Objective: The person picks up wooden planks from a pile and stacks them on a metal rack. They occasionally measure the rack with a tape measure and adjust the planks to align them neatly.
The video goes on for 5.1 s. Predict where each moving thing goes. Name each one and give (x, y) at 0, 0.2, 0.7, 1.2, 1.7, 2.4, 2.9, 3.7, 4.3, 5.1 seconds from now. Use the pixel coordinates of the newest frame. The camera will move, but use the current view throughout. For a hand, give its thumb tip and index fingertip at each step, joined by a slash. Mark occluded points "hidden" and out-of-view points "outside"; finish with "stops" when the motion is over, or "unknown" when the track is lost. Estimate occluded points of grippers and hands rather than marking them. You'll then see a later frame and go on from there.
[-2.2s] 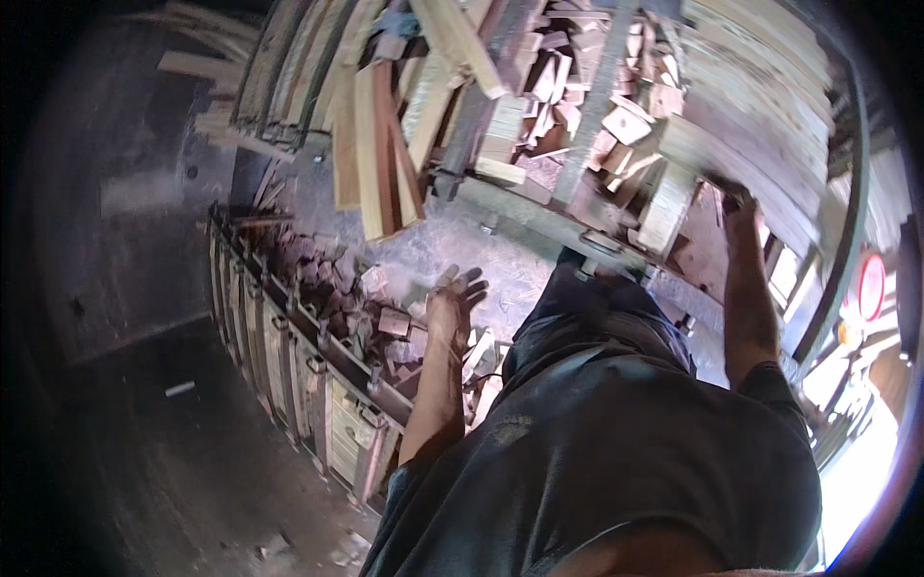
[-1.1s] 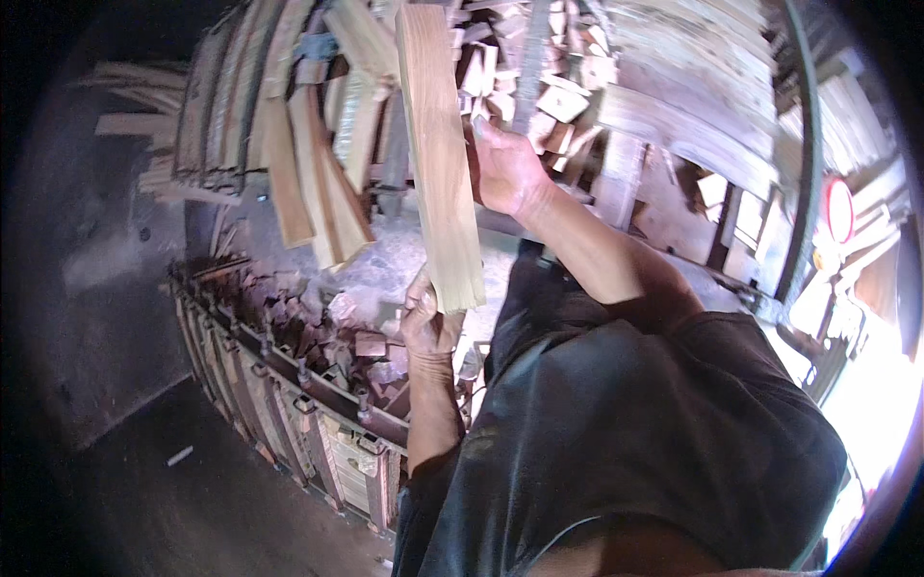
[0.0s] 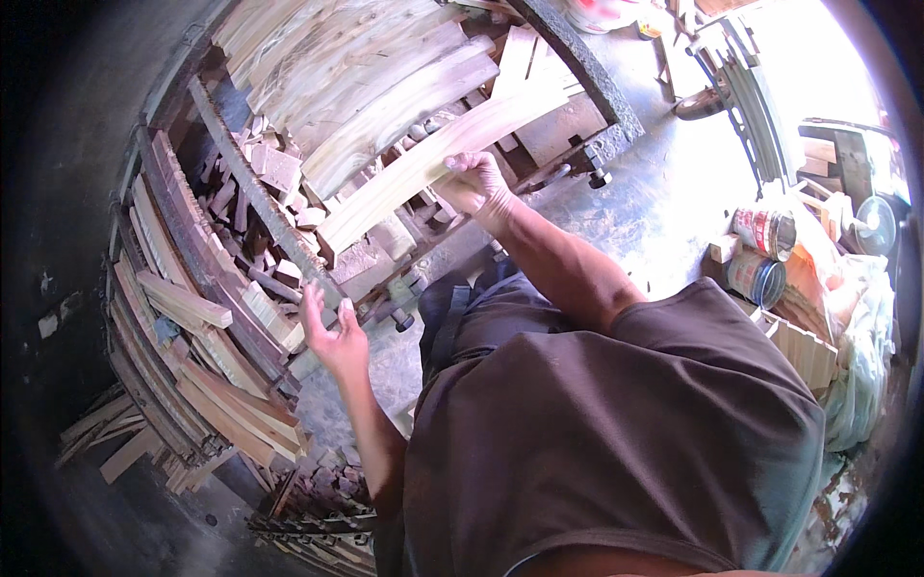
pale wooden plank: (433, 159) (440, 157) (420, 156) (425, 152) (382, 130) (413, 169) (383, 130) (408, 150) stops
narrow reddish-tan wooden plank: (240, 401) (240, 401) (240, 401) (240, 401) (240, 401) (240, 401) (240, 401) (247, 417) (266, 402) (252, 350)
light cream wooden plank: hidden hidden hidden hidden hidden hidden hidden (261, 440) (261, 440) (239, 428)
left hand: (345, 304)/(308, 284) (354, 319)/(326, 300) (366, 346)/(340, 330) (365, 348)/(344, 329) (367, 350)/(348, 329) (381, 375)/(363, 359) (323, 423)/(296, 441) (301, 433)/(293, 414) (334, 419)/(329, 417) (303, 429)/(303, 413)
right hand: (482, 167)/(448, 128) (466, 159)/(459, 151) (425, 178)/(424, 175) (421, 171)/(417, 168) (405, 112)/(389, 106) (447, 167)/(412, 151) (426, 142)/(394, 125) (336, 322)/(325, 312) (318, 395)/(302, 391) (302, 345)/(298, 329)

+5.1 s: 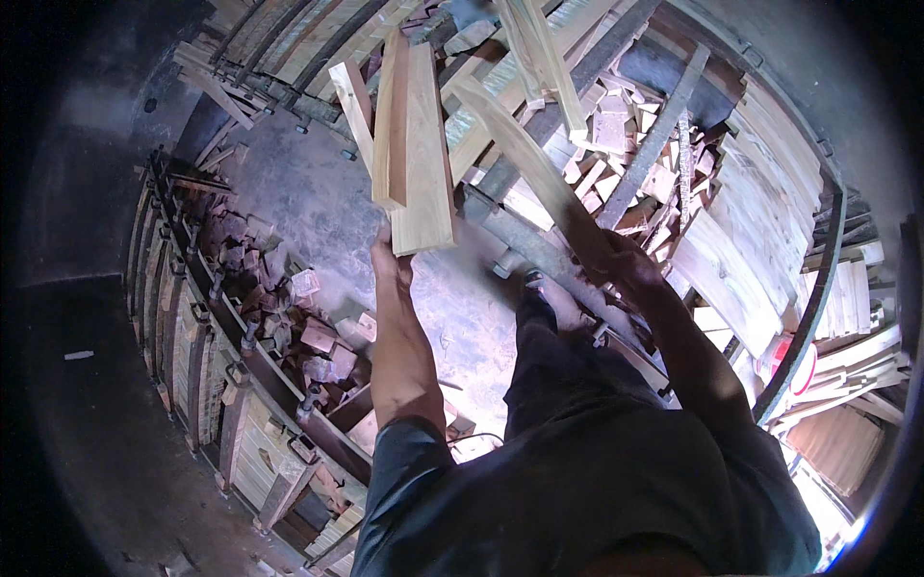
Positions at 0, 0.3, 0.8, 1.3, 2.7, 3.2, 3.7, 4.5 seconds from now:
narrow reddish-tan wooden plank: (537, 170) (608, 207) (688, 315) (697, 321) (708, 323) stops
light cream wooden plank: (360, 133) (384, 140) (346, 153) (288, 122) (699, 341) (698, 347) (715, 352) (761, 325)
left hand: (385, 228)/(397, 220) (402, 234)/(385, 220) (318, 227)/(329, 218) (286, 234)/(300, 213) (654, 304)/(656, 275) (661, 304)/(661, 271) (674, 301)/(697, 297) (691, 346)/(714, 312)
right hand: (595, 258)/(584, 237) (661, 300)/(650, 281) (730, 400)/(721, 379) (712, 348)/(706, 345) (708, 340)/(700, 330) (695, 349)/(691, 341) (721, 353)/(716, 352) (757, 333)/(752, 302)

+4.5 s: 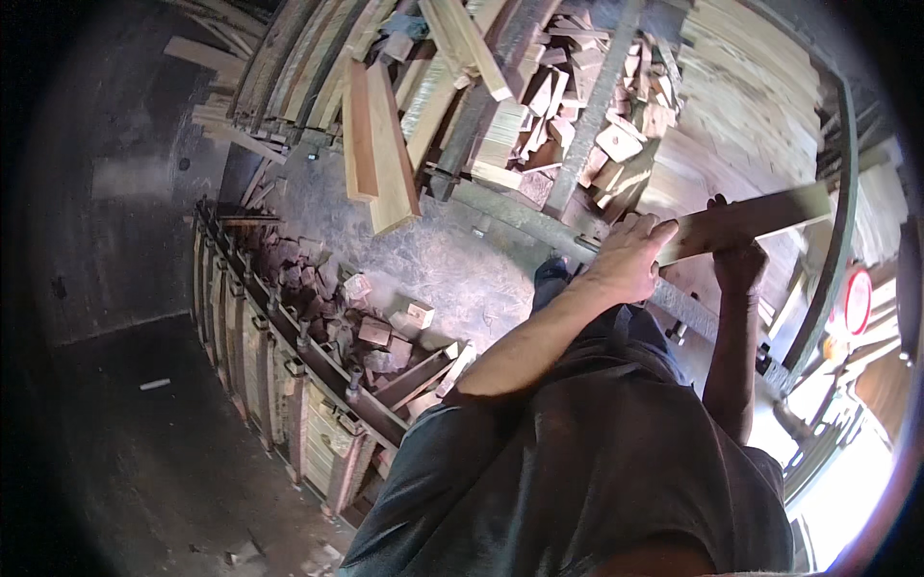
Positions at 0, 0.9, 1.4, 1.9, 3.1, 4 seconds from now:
light cream wooden plank: (736, 222) (425, 125) (418, 121) stops
narrow orange-tan wooden plank: (360, 130) (331, 160) (326, 174) (346, 126) (669, 233) (701, 274)
left hand: (655, 263)/(670, 220) (343, 200)/(346, 187) (341, 219)/(347, 200) (374, 223)/(349, 195) (564, 213)/(538, 184) (620, 222)/(616, 224)
right hand: (741, 236)/(729, 202) (436, 148)/(441, 124) (439, 145)/(441, 120) (373, 143)/(364, 141) (709, 228)/(704, 228) (719, 275)/(714, 279)

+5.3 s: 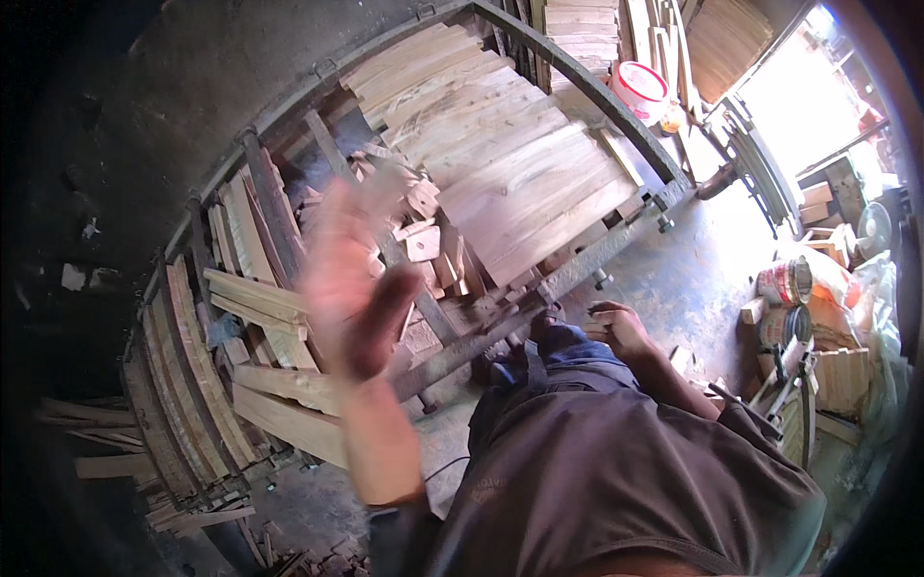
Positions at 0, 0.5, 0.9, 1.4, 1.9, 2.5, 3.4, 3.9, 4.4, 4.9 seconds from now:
yellow and black tape measure: hidden hidden hidden outside outside outside outside (555, 546) (636, 499) (634, 393)
right hand: (599, 318)/(591, 308) (600, 372)/(595, 360) (616, 441)/(619, 432) (633, 500)/(637, 497) (554, 528)/(562, 527) outside outside (563, 539)/(581, 502) (635, 479)/(628, 475) (622, 401)/(616, 399)

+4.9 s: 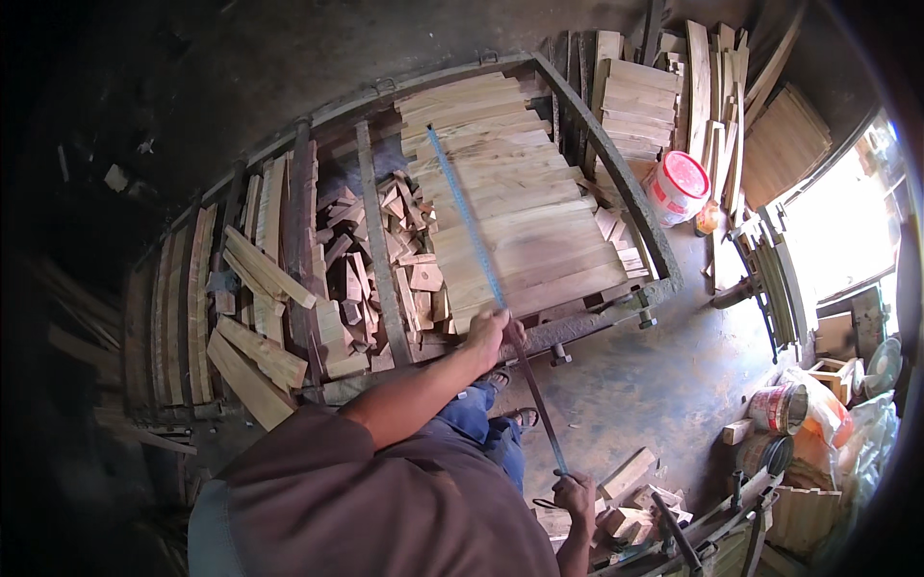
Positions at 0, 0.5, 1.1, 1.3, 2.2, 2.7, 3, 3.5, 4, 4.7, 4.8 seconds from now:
yellow and black tape measure: (567, 483) (580, 471) (593, 433) (593, 430) (594, 420) (594, 416) (592, 408) (546, 435) (522, 568) outside outside
left hand: (503, 306)/(510, 313) (483, 185)/(489, 189) (497, 197)/(501, 200) (498, 197)/(502, 200) (498, 195)/(502, 199) (499, 194)/(504, 200) (499, 192)/(505, 197) (479, 334)/(486, 329) (528, 434)/(538, 419) (511, 496)/(527, 486) (510, 508)/(526, 497)
right hand: (561, 488)/(556, 484) (568, 495)/(563, 505) (587, 464)/(583, 466) (586, 465)/(581, 466) (583, 465)/(581, 466) (583, 462)/(581, 463) (579, 453)/(576, 452) (539, 431)/(535, 436) (533, 553)/(542, 549) outside outside

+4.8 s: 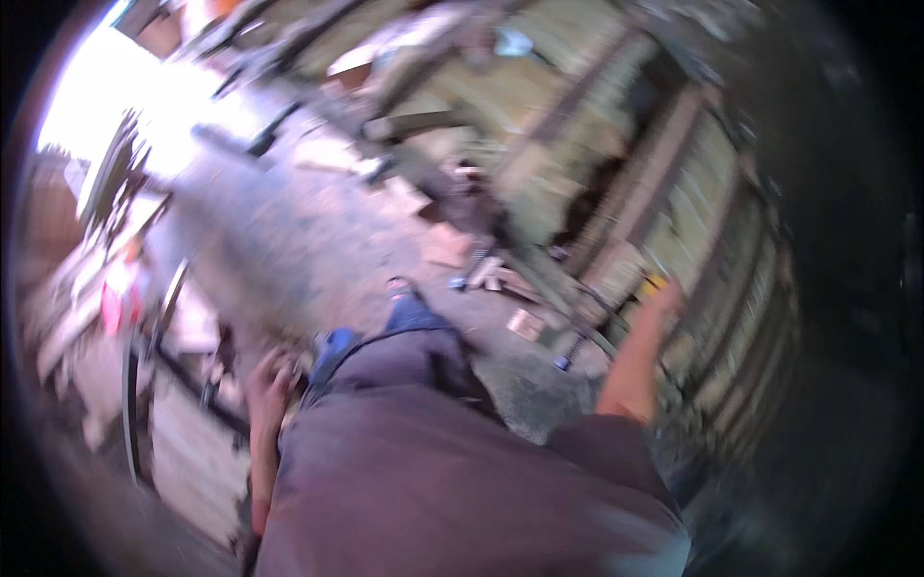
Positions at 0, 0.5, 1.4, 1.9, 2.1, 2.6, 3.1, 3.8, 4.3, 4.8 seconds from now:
pale wooden plank: (194, 417) (194, 417) (194, 417) (197, 420) (206, 415) (212, 412) (194, 460) stops
narrow reddish-tan wooden plank: (199, 404) (199, 404) (199, 404) (201, 409) (208, 405) (211, 404) (194, 470) stops
narrow orange-tan wooden plank: (203, 392) (203, 392) (203, 392) (206, 399) (210, 395) (210, 398) (191, 488) stops
wide wooden board: hidden hidden outside outside outside outside outside outside (230, 574) (159, 469)
left hand: (290, 370)/(283, 352) (287, 384)/(277, 371) (256, 474)/(259, 468) (239, 452)/(246, 453) (250, 449)/(255, 450) (243, 430)/(244, 427) (383, 535)/(412, 546) (333, 556)/(328, 557) (258, 533)/(251, 527) (184, 430)/(186, 452)
right hand: (673, 279)/(666, 278) (647, 192)/(648, 194) (135, 296)/(131, 297) (157, 355)/(148, 351) (171, 353)/(167, 350) (163, 348)/(165, 346) (153, 338)/(148, 341) (175, 397)/(177, 410) (169, 385)/(171, 389) (157, 423)/(169, 427)

